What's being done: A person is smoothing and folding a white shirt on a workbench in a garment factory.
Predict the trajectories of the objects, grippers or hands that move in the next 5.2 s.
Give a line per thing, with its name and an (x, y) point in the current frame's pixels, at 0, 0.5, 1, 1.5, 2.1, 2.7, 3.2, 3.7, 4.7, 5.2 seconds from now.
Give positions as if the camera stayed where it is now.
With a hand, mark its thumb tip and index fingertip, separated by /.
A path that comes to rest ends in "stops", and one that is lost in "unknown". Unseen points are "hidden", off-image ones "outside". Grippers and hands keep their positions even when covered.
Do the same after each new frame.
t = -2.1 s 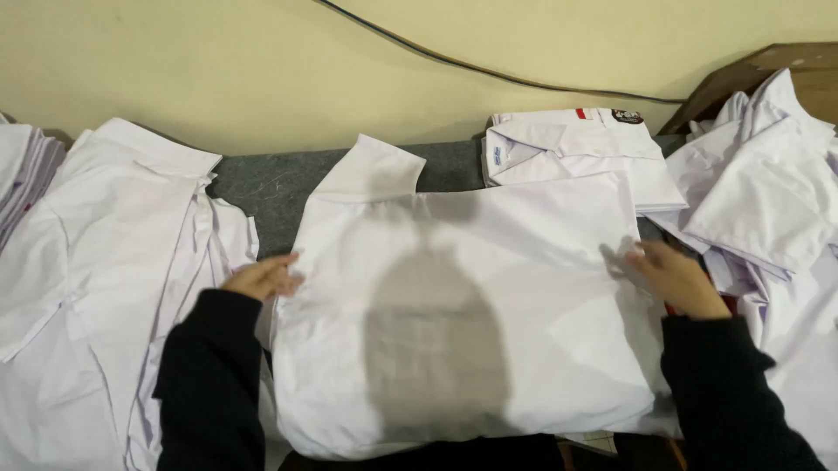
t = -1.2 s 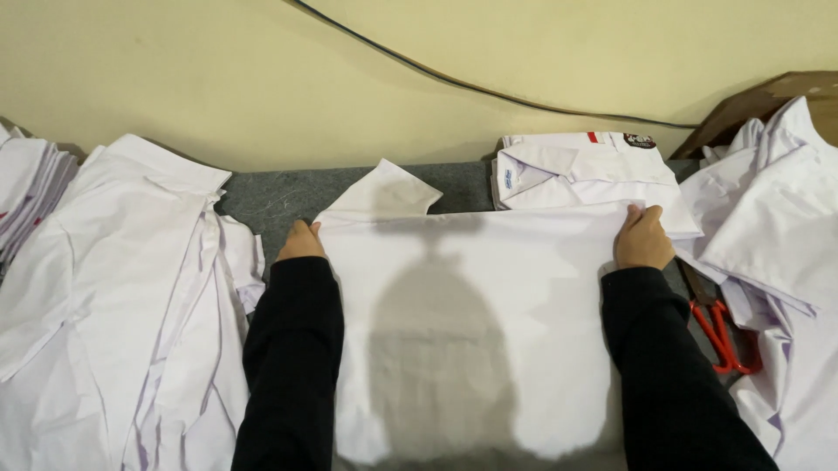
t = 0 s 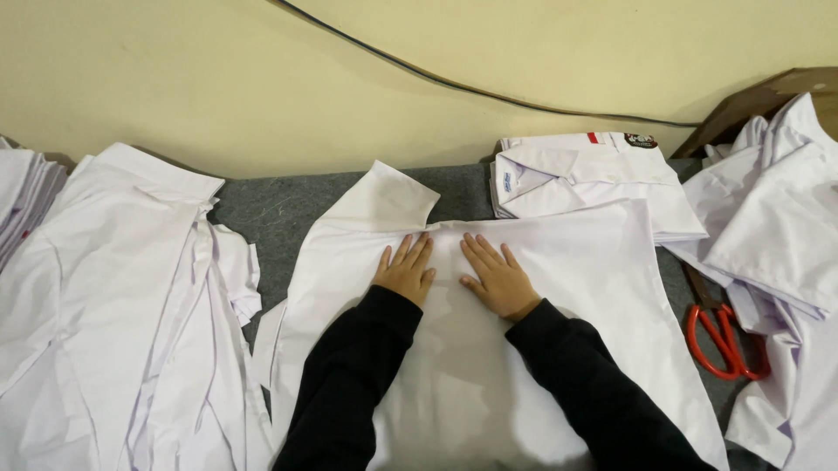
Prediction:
white short-sleeved shirt: (471, 340) (472, 340) (472, 345) (477, 348) (477, 349) (476, 352) (473, 343) (473, 340) (476, 337) (482, 307)
left hand: (432, 270)/(430, 242) (390, 271)/(380, 243) (359, 275)/(344, 249) (351, 270)/(328, 249) (343, 267)/(320, 248) (299, 244)/(287, 241) (311, 251)/(296, 253) (302, 251)/(296, 266) (324, 209)/(318, 224) (296, 165)/(294, 173)
right hand: (459, 279)/(462, 243) (506, 284)/(505, 250) (588, 288)/(590, 255) (595, 275)/(622, 249) (599, 272)/(629, 250) (644, 242)/(664, 229) (636, 242)/(652, 243) (640, 250)/(649, 259) (645, 210)/(640, 228) (694, 175)/(688, 190)

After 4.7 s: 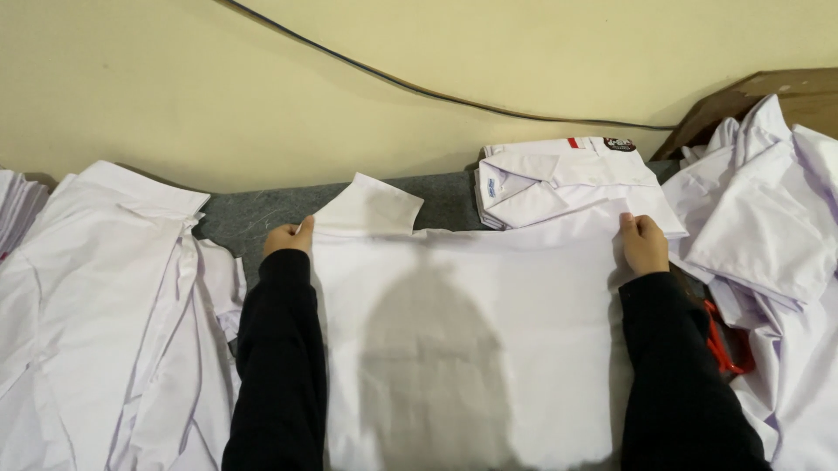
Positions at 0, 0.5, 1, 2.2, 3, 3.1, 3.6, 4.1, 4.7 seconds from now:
white short-sleeved shirt: (467, 343) (471, 313) (466, 285) (462, 295) stops
left hand: (311, 220)/(306, 235) (281, 178)/(280, 186) (297, 159)/(291, 167) (379, 325)/(359, 290) (349, 323)/(306, 298) (349, 325)/(304, 299) (428, 364)/(394, 321) (374, 388)/(326, 362) (365, 391)/(309, 364)
right hand: (627, 212)/(624, 229) (671, 175)/(667, 190) (633, 142)/(636, 159) (489, 323)/(495, 285) (587, 291)/(616, 271) (590, 290)/(621, 271) (455, 383)/(470, 328) (524, 371)/(539, 328) (609, 367)/(639, 336)

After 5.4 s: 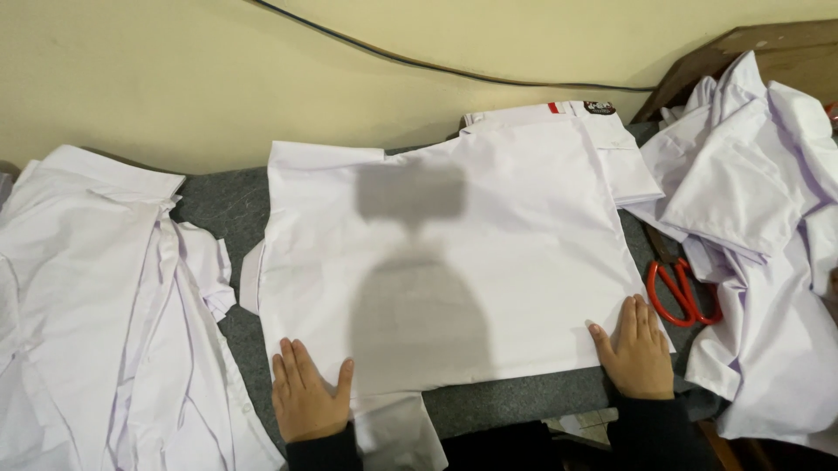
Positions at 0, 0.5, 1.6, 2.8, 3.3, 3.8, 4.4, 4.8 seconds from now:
white short-sleeved shirt: (443, 267) (446, 267) (442, 266) (452, 266) (450, 268) (453, 274) (452, 279) (452, 285)
left hand: (350, 364)/(291, 343) (341, 354)/(301, 327) (337, 356)/(295, 329) (283, 401)/(277, 412) (274, 406)/(245, 405) (263, 423)/(264, 397) (254, 435)/(271, 421) (246, 444)/(267, 428)
right hand: (592, 326)/(632, 297) (538, 293)/(550, 254) (595, 305)/(620, 272) (664, 338)/(680, 352) (674, 337)/(675, 340) (699, 364)/(660, 340) (687, 352)/(666, 347) (686, 360)/(670, 350)

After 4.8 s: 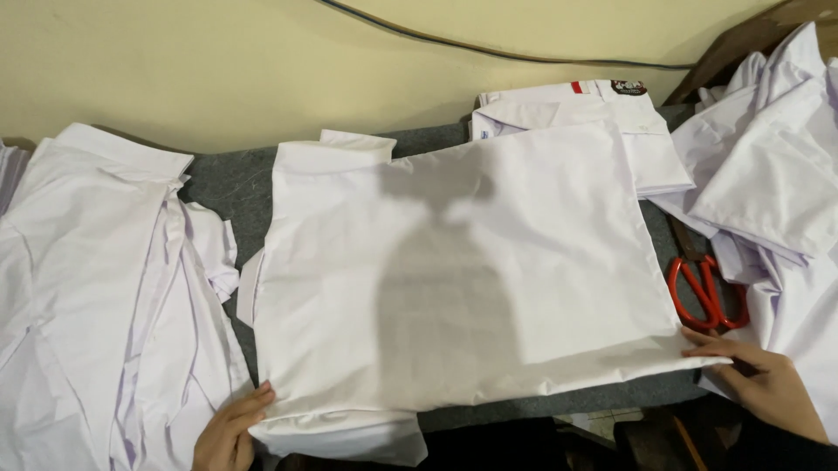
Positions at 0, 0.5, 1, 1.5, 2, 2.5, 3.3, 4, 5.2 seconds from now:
white short-sleeved shirt: (456, 275) (455, 262) (454, 251) stops
left hand: (245, 423)/(266, 408) (252, 344)/(258, 336) (273, 321)/(276, 333) (283, 300)/(278, 308) (278, 301)/(276, 311) (283, 303)/(272, 311) (287, 316)/(270, 327) (445, 318)/(449, 292) (447, 321)/(443, 286)
right hand: (704, 364)/(686, 352) (689, 295)/(700, 289) (673, 274)/(680, 272) (672, 258)/(673, 269) (665, 261)/(672, 270) (671, 260)/(669, 275) (657, 261)/(667, 281) (453, 324)/(450, 291) (462, 323)/(452, 280)

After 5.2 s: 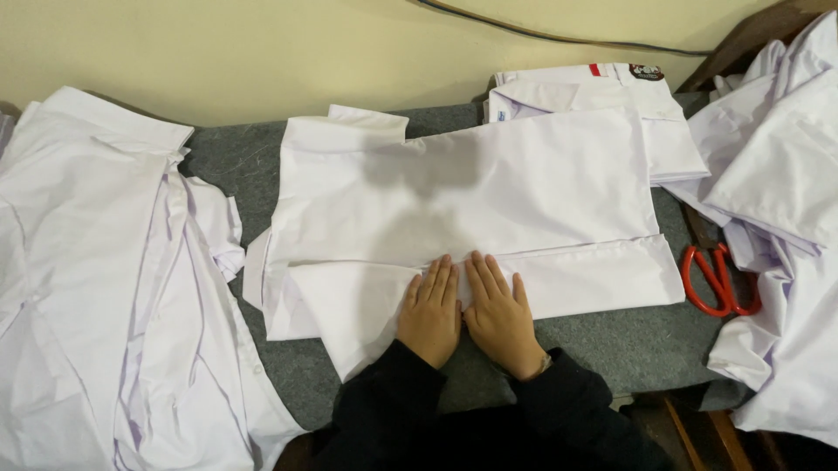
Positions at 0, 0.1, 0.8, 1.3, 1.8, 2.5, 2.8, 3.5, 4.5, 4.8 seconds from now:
left hand: (458, 301)/(456, 267) (458, 300)/(456, 267) (459, 304)/(455, 266) (457, 303)/(455, 266) (459, 303)/(457, 267) (459, 303)/(457, 267) (458, 305)/(456, 267) (426, 291)/(417, 264) (323, 340)/(340, 312) (329, 248)/(323, 236)
right hand: (474, 304)/(465, 261) (478, 304)/(470, 263) (542, 291)/(553, 255) (595, 278)/(614, 248) (606, 267)/(637, 245) (602, 259)/(647, 242) (602, 266)/(650, 243) (446, 302)/(434, 278) (429, 324)/(421, 322) (436, 241)/(433, 235)

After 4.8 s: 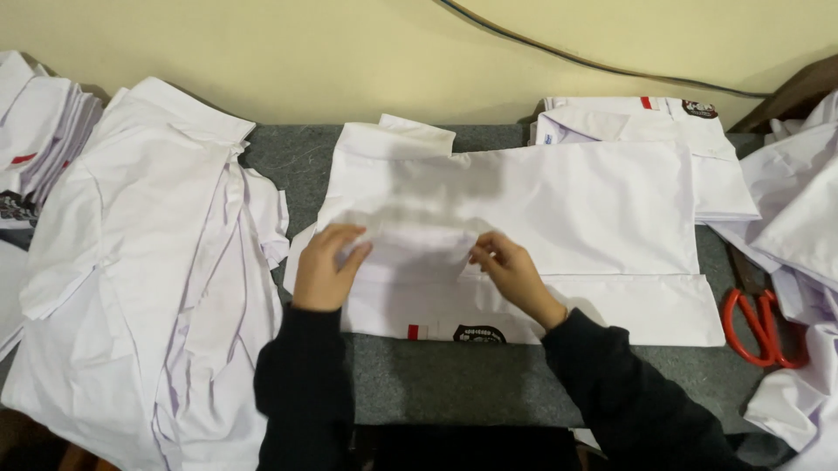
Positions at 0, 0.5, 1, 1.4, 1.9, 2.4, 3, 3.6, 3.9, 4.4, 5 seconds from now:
left hand: (370, 247)/(367, 235) (363, 230)/(360, 226) (338, 293)/(314, 297) (330, 313)/(312, 318) (332, 308)/(316, 318) (327, 310)/(311, 322) (312, 309)/(302, 321) (306, 302)/(297, 313) (307, 303)/(297, 316) (309, 291)/(298, 313) (374, 284)/(362, 259)
right hand: (473, 252)/(470, 246) (464, 241)/(476, 216) (464, 241)/(475, 221) (454, 225)/(466, 212) (410, 196)/(428, 197) (409, 193)/(425, 200) (411, 194)/(426, 200) (411, 194)/(427, 200) (411, 194)/(426, 201) (412, 195)/(427, 201) (369, 261)/(361, 236)

